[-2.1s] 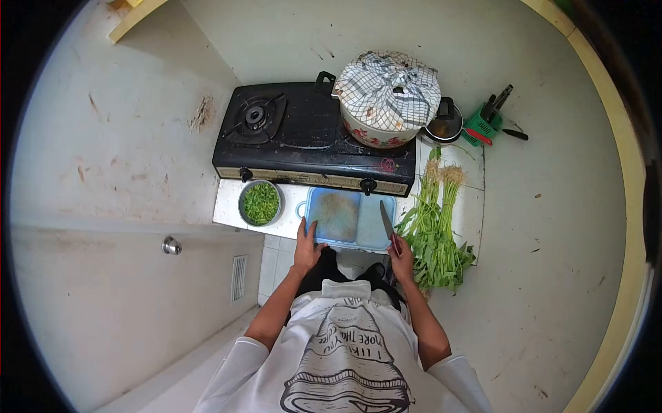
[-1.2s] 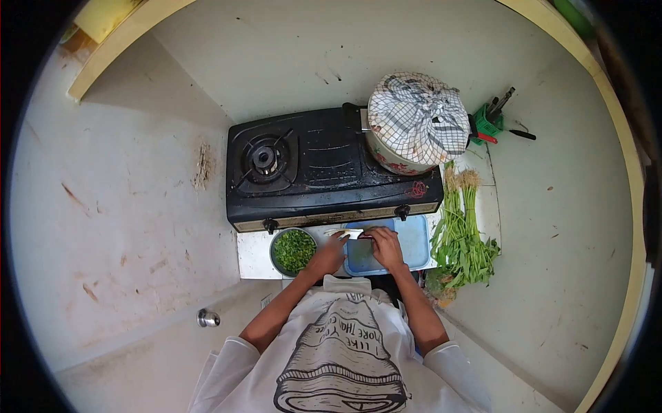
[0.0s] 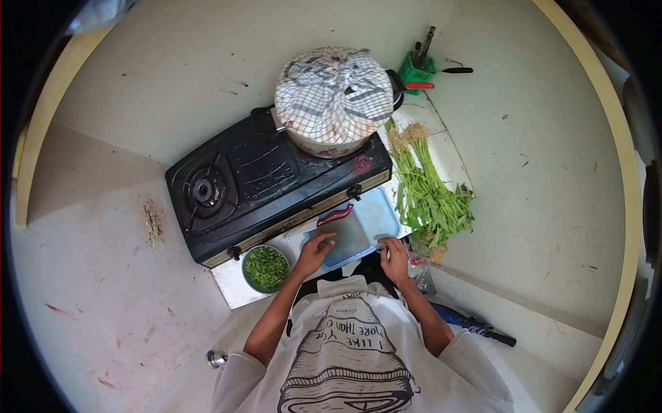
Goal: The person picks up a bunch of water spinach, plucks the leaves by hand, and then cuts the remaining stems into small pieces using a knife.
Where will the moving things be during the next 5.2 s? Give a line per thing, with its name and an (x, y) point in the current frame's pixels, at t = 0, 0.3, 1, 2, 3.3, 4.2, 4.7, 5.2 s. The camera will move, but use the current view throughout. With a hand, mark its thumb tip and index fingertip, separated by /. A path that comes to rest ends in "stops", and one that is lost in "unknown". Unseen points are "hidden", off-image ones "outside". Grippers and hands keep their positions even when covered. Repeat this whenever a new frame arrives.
left hand: (333, 243)/(334, 235) (364, 236)/(365, 230) (393, 217)/(393, 211) (400, 205)/(400, 201) (392, 209)/(393, 205) (389, 208)/(391, 204) (412, 173)/(411, 172) (417, 167)/(416, 166)
right hand: (385, 248)/(382, 243) (403, 243)/(400, 237) (422, 169)/(423, 160) (443, 174)/(440, 167) (426, 176)/(425, 171) (410, 183)/(412, 179) (424, 183)/(425, 178) (429, 183)/(429, 180)

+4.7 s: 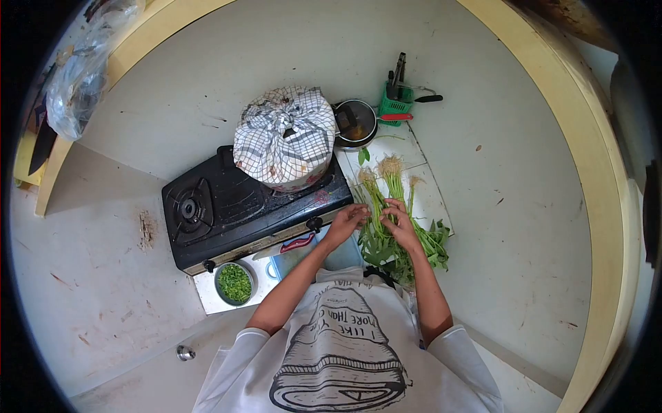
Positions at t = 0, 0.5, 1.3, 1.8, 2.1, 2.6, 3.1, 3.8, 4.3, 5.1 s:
water spinach stalk with roots: (372, 206) (370, 201) (369, 195) (373, 183) (378, 177) (372, 189) (356, 232) (295, 262) (246, 274) (235, 270)
water spinach stalk with roots: (369, 209) (367, 200) (366, 194) (370, 183) (375, 177) (368, 189) (357, 236) (298, 274) (252, 286) (240, 281)
left hand: (364, 210)/(368, 208) (371, 204)/(371, 202) (366, 201)/(370, 198) (372, 184)/(375, 181) (377, 176)/(379, 173) (370, 194)/(375, 185) (353, 242)/(357, 235) (295, 274)/(298, 267) (245, 283)/(245, 277) (235, 278)/(229, 271)
right hand: (380, 220)/(382, 215) (386, 220)/(387, 217) (384, 207)/(382, 204) (382, 213)/(385, 198) (390, 223)/(390, 215) (408, 218)/(417, 206) (382, 220)/(379, 218) (321, 249)/(321, 239) (279, 264)/(278, 258) (262, 268)/(263, 263)

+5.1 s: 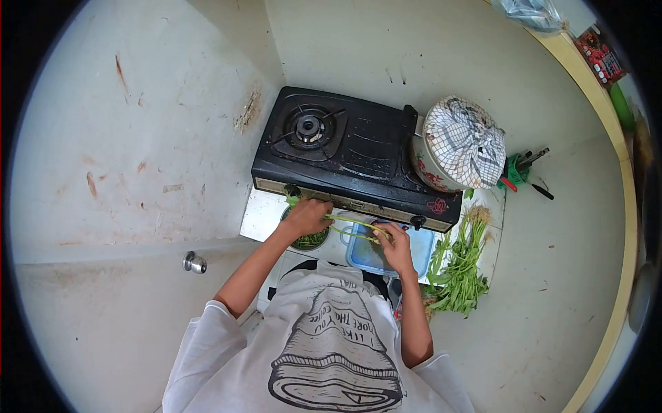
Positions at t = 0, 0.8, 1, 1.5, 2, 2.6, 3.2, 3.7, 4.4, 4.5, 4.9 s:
water spinach stalk with roots: (339, 218) (343, 207) (344, 208) (367, 180) (400, 180) (349, 209) (338, 222) (369, 204) (383, 219) (386, 221) (410, 241)
water spinach stalk with roots: (337, 230) (342, 228) (339, 224) (339, 231) (333, 227) (329, 239) (328, 231) (327, 219) stops
left hand: (330, 224)/(326, 213) (336, 234)/(342, 219) (342, 240)/(353, 224) (331, 230)/(335, 228) (329, 228)/(332, 224) (315, 234)/(322, 226) (316, 231)/(322, 224) (345, 204)/(341, 188) (378, 227)/(378, 221) (381, 229)/(382, 223) (408, 244)/(409, 240)
right hand: (376, 233)/(377, 229) (372, 224)/(370, 226) (370, 224)/(369, 225) (396, 210)/(390, 209) (406, 208)/(400, 209) (368, 225)/(365, 225) (366, 227)/(369, 224) (373, 220)/(368, 216) (383, 233)/(383, 231) (384, 234)/(385, 233) (412, 249)/(412, 250)

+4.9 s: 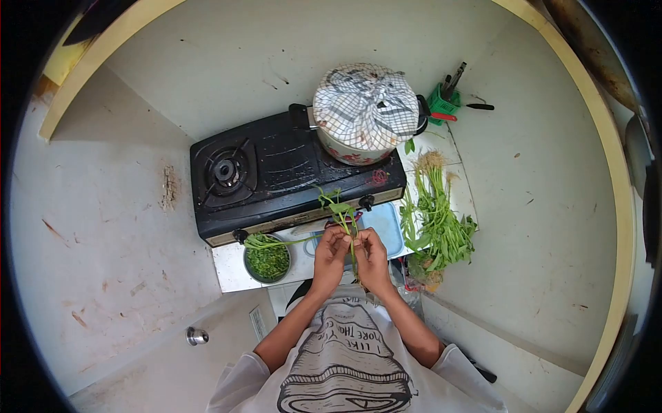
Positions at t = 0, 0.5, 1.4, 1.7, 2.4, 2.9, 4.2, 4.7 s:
water spinach stalk with roots: (350, 233) (380, 230) (366, 218) (366, 220) (374, 218) (369, 222) (375, 226) (374, 221)
left hand: (349, 238)/(349, 232) (381, 233)/(383, 229) (366, 223)/(369, 223) (366, 227)/(370, 226) (373, 225)/(375, 224) (368, 228)/(371, 228) (373, 233)/(376, 231) (373, 231)/(376, 229)
right hand: (355, 240)/(356, 241) (398, 234)/(395, 239) (404, 232)/(405, 230) (399, 223)/(400, 222) (395, 230)/(395, 224) (388, 237)/(389, 226) (390, 239)/(389, 226) (393, 233)/(395, 225)

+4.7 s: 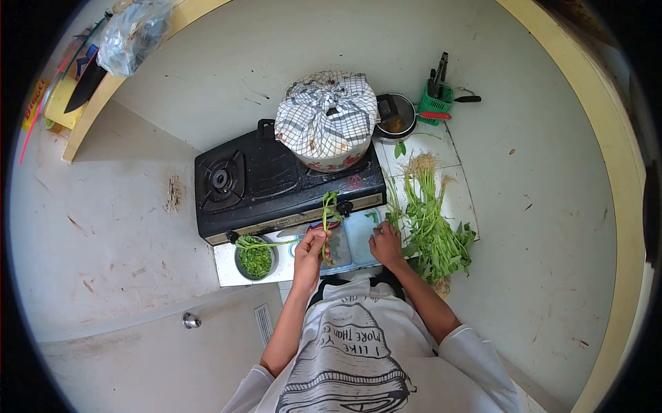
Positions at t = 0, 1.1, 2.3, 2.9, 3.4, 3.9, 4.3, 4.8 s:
water spinach stalk with roots: (325, 227) (346, 229) (322, 232) (335, 223) (334, 225) (316, 221) (300, 239) (306, 254)
left hand: (323, 236)/(326, 235) (344, 235)/(345, 236) (319, 240)/(321, 239) (331, 236)/(332, 231) (331, 236)/(330, 229) (315, 231)/(313, 222) (301, 247)/(301, 238) (302, 262)/(304, 258)
right hand: (373, 240)/(376, 232) (353, 237)/(353, 233) (375, 239)/(373, 233) (346, 222)/(348, 208) (344, 228)/(345, 224) (335, 230)/(334, 217) (304, 245)/(304, 237) (303, 263)/(307, 259)

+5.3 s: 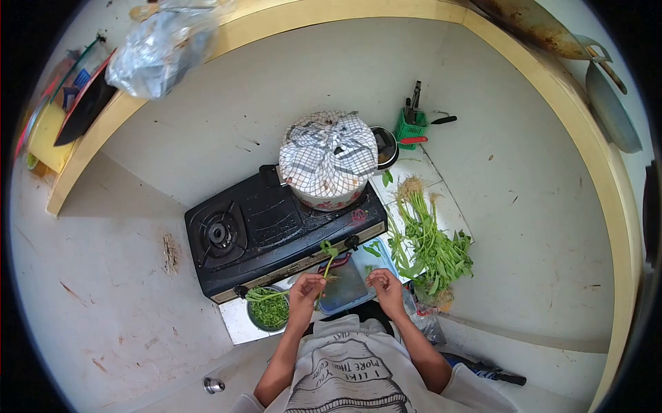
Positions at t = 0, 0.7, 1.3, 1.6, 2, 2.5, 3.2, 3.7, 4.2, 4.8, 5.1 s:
water spinach stalk with roots: (325, 275) (330, 277) (357, 260) (360, 265) (374, 269) (364, 267) (346, 273) (357, 268) (370, 272) (366, 277) (356, 284)
left hand: (323, 283)/(322, 279) (331, 283)/(331, 277) (354, 267)/(357, 263) (356, 272)/(360, 270) (370, 277)/(373, 276) (364, 274)/(366, 274) (344, 275)/(349, 272) (353, 271)/(361, 270) (366, 278)/(370, 272) (366, 279)/(366, 278) (356, 279)/(356, 278)
right hand: (371, 278)/(371, 275) (385, 265)/(387, 262) (385, 260)/(383, 251) (377, 264)/(375, 249) (384, 267)/(385, 262) (395, 255)/(394, 254) (380, 266)/(378, 259) (385, 257)/(384, 248) (379, 265)/(380, 258) (391, 264)/(393, 258) (389, 268)/(389, 265)

